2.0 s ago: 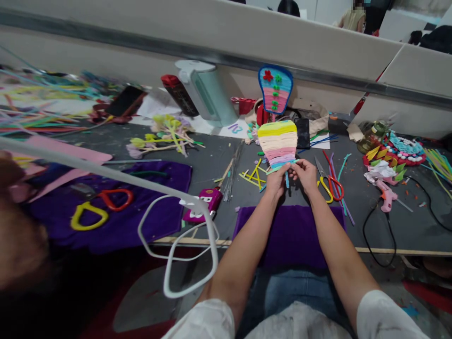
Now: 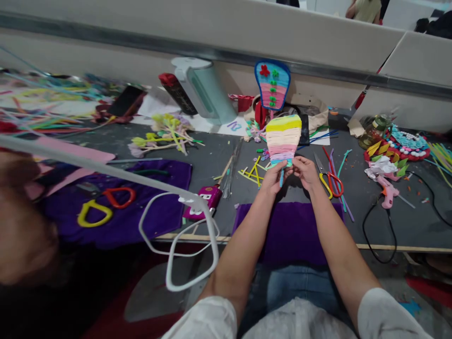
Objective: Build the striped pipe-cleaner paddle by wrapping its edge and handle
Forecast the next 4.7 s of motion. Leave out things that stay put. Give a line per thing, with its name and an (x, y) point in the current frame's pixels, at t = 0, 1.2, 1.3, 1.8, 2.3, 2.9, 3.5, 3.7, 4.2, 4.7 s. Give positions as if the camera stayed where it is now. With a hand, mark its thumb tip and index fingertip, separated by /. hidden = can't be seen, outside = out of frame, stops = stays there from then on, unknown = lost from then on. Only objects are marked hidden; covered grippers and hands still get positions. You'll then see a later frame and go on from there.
yellow, pink and blue striped pipe-cleaner paddle: (283, 138) (284, 132) (284, 132) (289, 134) (284, 137) (278, 134) (280, 133) (283, 136) (291, 141) (295, 137)
right hand: (293, 160)/(293, 162) (292, 159)/(294, 162) (292, 160)/(295, 162) (295, 160)/(295, 161) (295, 162)/(298, 165) (297, 157)/(298, 158) (296, 158)/(296, 159) (296, 158)/(297, 159) (297, 159)/(299, 161) (300, 158)/(302, 159)

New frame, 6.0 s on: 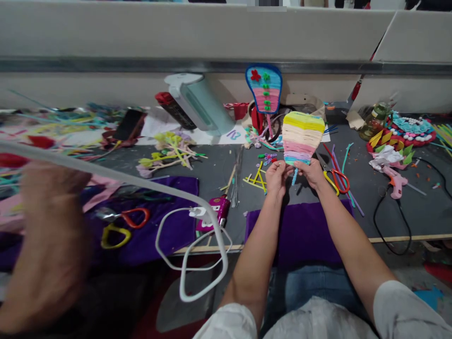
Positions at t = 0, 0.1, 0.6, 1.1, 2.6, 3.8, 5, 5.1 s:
yellow, pink and blue striped pipe-cleaner paddle: (302, 137) (301, 138) (303, 137) (302, 140) (292, 134) (289, 134) (294, 137) (293, 138)

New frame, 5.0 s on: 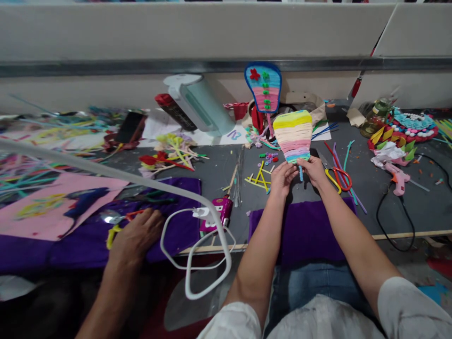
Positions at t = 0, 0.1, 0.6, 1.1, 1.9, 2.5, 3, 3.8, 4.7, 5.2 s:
left hand: (293, 164)/(291, 162) (293, 164)/(290, 163) (294, 163)/(291, 164) (292, 165)/(288, 162) (291, 164)/(288, 163) (295, 165)/(291, 162) (291, 163)/(283, 158) (292, 161)/(287, 159) (285, 161)/(282, 163) (289, 162)/(286, 163)

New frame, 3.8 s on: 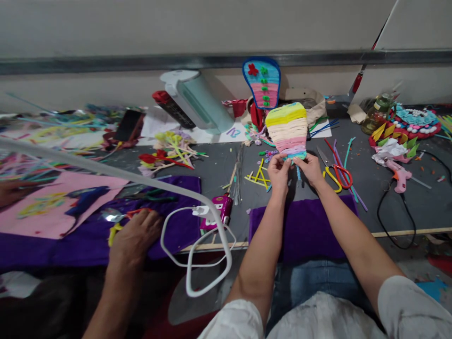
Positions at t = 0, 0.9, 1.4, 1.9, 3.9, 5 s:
yellow, pink and blue striped pipe-cleaner paddle: (289, 130) (291, 138) (286, 134) (281, 133) (290, 134) (286, 138)
left hand: (291, 159)/(286, 157) (285, 158)/(282, 161) (289, 159)/(286, 160) (289, 158)/(287, 159) (295, 162)/(297, 169) (294, 160)/(294, 162)
right hand: (294, 159)/(293, 158) (294, 158)/(296, 159) (294, 159)/(294, 158) (296, 162)/(299, 153) (299, 161)/(304, 157) (296, 164)/(298, 157)

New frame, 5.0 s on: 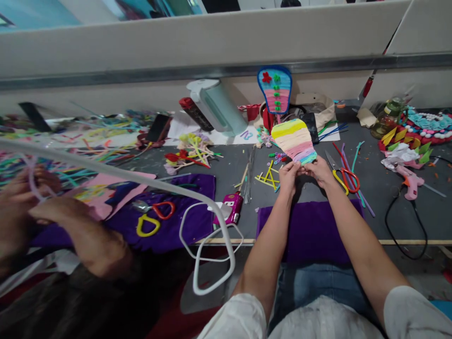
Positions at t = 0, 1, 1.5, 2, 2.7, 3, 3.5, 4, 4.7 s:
yellow, pink and blue striped pipe-cleaner paddle: (295, 141) (298, 137) (299, 133) (302, 134) (300, 143) (298, 136) (299, 139) (297, 137) (301, 137)
right hand: (304, 166)/(306, 160) (304, 163)/(304, 162) (307, 161)/(307, 160) (306, 162)/(308, 161) (304, 160)/(305, 162) (303, 161)/(304, 162) (308, 158)/(308, 159) (310, 156)/(308, 158) (307, 160)/(308, 159)

